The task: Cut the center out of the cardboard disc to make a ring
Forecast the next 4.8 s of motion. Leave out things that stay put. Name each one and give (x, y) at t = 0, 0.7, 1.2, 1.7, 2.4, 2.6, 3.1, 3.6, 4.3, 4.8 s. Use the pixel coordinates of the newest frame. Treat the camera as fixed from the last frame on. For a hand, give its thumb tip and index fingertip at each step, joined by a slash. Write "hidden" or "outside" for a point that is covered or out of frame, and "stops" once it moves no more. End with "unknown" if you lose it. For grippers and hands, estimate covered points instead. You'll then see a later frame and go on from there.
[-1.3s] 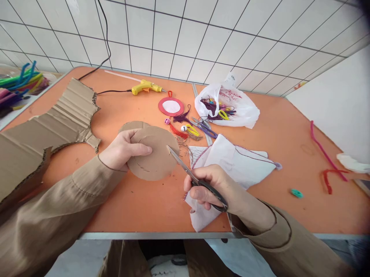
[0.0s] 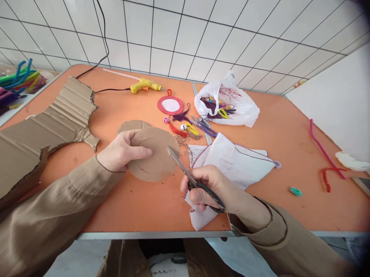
large cardboard disc with a circular cut: (153, 154) (152, 156) (152, 156) (152, 157) (150, 158) (150, 158) (147, 157) (161, 175) (163, 145) (158, 138)
black-handled scissors: (193, 180) (195, 182) (194, 180) (192, 179) (192, 182) (191, 182) (190, 185) (196, 163) (207, 168) (201, 170)
left hand: (157, 154)/(156, 142) (157, 153)/(156, 145) (161, 143)/(159, 144) (162, 144)/(159, 144) (161, 146)/(158, 146) (161, 145)/(158, 146) (157, 143)/(156, 143) (170, 161)/(175, 159) (163, 140)/(164, 135) (158, 135)/(160, 126)
right hand: (185, 195)/(185, 196) (193, 203)/(188, 198) (181, 194)/(189, 194) (182, 192)/(188, 195) (177, 199)/(190, 197) (175, 201)/(191, 199) (182, 207)/(185, 200) (183, 176)/(189, 177) (205, 180)/(195, 181) (198, 178)/(191, 185)

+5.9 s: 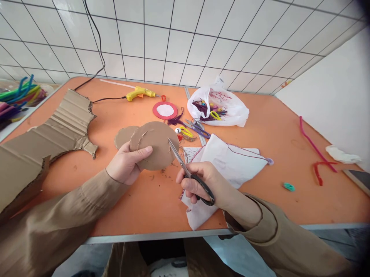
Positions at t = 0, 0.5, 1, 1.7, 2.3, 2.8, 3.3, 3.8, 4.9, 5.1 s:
left hand: (156, 145)/(156, 139) (155, 145)/(156, 139) (150, 140)/(150, 134) (152, 144)/(153, 135) (156, 147)/(156, 138) (157, 145)/(157, 138) (154, 146)/(156, 137) stops
right hand: (173, 186)/(181, 184) (174, 185)/(185, 186) (185, 189)/(182, 189) (191, 184)/(187, 189) (176, 186)/(181, 188) (173, 189)/(181, 187) (171, 190)/(181, 190) (175, 188)/(179, 190) stops

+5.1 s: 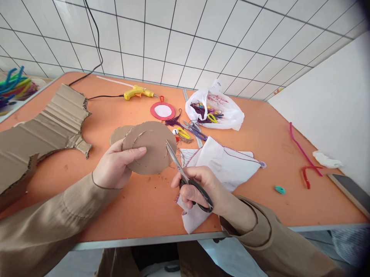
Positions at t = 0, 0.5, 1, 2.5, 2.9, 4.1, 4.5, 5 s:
large cardboard disc with a circular cut: (149, 148) (149, 149) (149, 147) (142, 140) (151, 152) (169, 161) (175, 151) (170, 151)
black-handled scissors: (184, 176) (183, 177) (186, 176) (180, 187) (212, 159) (202, 155) (210, 152) (204, 155)
left hand: (150, 144)/(151, 136) (148, 145)/(151, 135) (150, 145)/(151, 137) (145, 141)/(145, 130) (149, 142)/(151, 138) (170, 170)/(168, 162) (168, 173)/(166, 172) (169, 168)/(163, 166)
right hand: (173, 190)/(177, 192) (171, 191)/(179, 193) (172, 190)/(182, 191) (188, 207)/(165, 201) (193, 167)/(188, 159) (187, 162)/(200, 172) (193, 155)/(194, 161) (187, 160)/(192, 167)

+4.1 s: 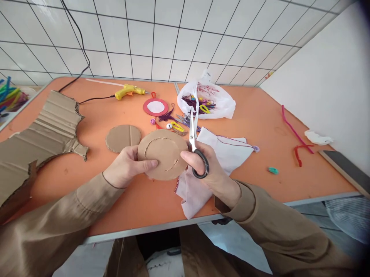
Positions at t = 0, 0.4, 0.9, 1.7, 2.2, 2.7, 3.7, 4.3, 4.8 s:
large cardboard disc with a circular cut: (163, 155) (167, 144) (163, 145) (163, 143) (160, 144) (163, 144) (162, 154) (169, 159) (168, 146)
black-handled scissors: (193, 145) (200, 141) (195, 145) (191, 149) (191, 147) (191, 149) (195, 146) (193, 140) (197, 140)
left hand: (163, 163)/(163, 156) (162, 166)/(161, 165) (163, 161)/(158, 160) (162, 159)/(159, 155) (164, 164)/(159, 158) (163, 161)/(159, 160) (152, 152)/(151, 156) (146, 160)/(162, 162) (162, 157)/(162, 156)
right hand: (180, 153)/(192, 162) (184, 146)/(187, 152) (180, 151)/(185, 158) (174, 158)/(178, 160) (175, 156)/(177, 159) (172, 158)/(176, 159) (179, 153)/(187, 161) (184, 144)/(179, 143) (182, 144)/(180, 143)

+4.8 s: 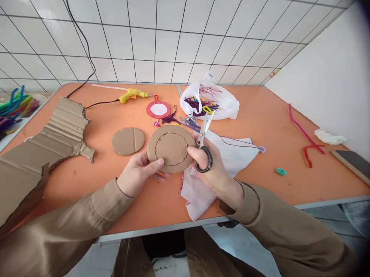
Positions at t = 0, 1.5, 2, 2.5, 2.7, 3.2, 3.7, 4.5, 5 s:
large cardboard disc with a circular cut: (172, 148) (169, 175) (170, 164) (144, 145) (144, 145) (147, 151) stops
black-handled scissors: (201, 142) (195, 151) (201, 144) (185, 168) stops
left hand: (166, 159)/(167, 158) (171, 178)/(176, 165) (171, 167)/(173, 154) (147, 147)/(144, 138) (145, 146)/(143, 138) (152, 153)/(152, 146) (151, 154)/(152, 145) (152, 157)/(153, 148) (151, 154)/(153, 148)
right hand: (186, 146)/(184, 145) (179, 160)/(183, 156) (186, 147)/(189, 146) (173, 185)/(180, 180) (174, 183)/(181, 181) (170, 184)/(181, 183) (175, 182)/(184, 184) (174, 184)/(186, 185) (174, 182)/(184, 183)

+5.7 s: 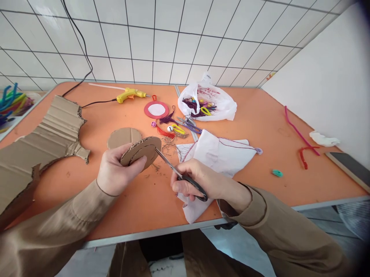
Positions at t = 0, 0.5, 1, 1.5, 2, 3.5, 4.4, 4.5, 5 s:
large cardboard disc with a circular cut: (141, 153) (141, 155) (140, 150) (137, 148) (141, 152) (134, 143) (140, 151) (138, 150) (141, 152)
left hand: (147, 156)/(146, 160) (148, 156)/(148, 149) (147, 150)/(143, 141) (143, 144)/(137, 138) (149, 155)/(148, 149) (140, 144)/(134, 134) (144, 146)/(142, 143) (141, 142)/(140, 139) (144, 144)/(143, 141)
right hand: (169, 189)/(178, 191) (167, 189)/(181, 191) (168, 185)/(184, 186) (171, 188)/(176, 187) (169, 189)/(178, 188) (177, 196)/(174, 191) (169, 194)/(177, 187) stops

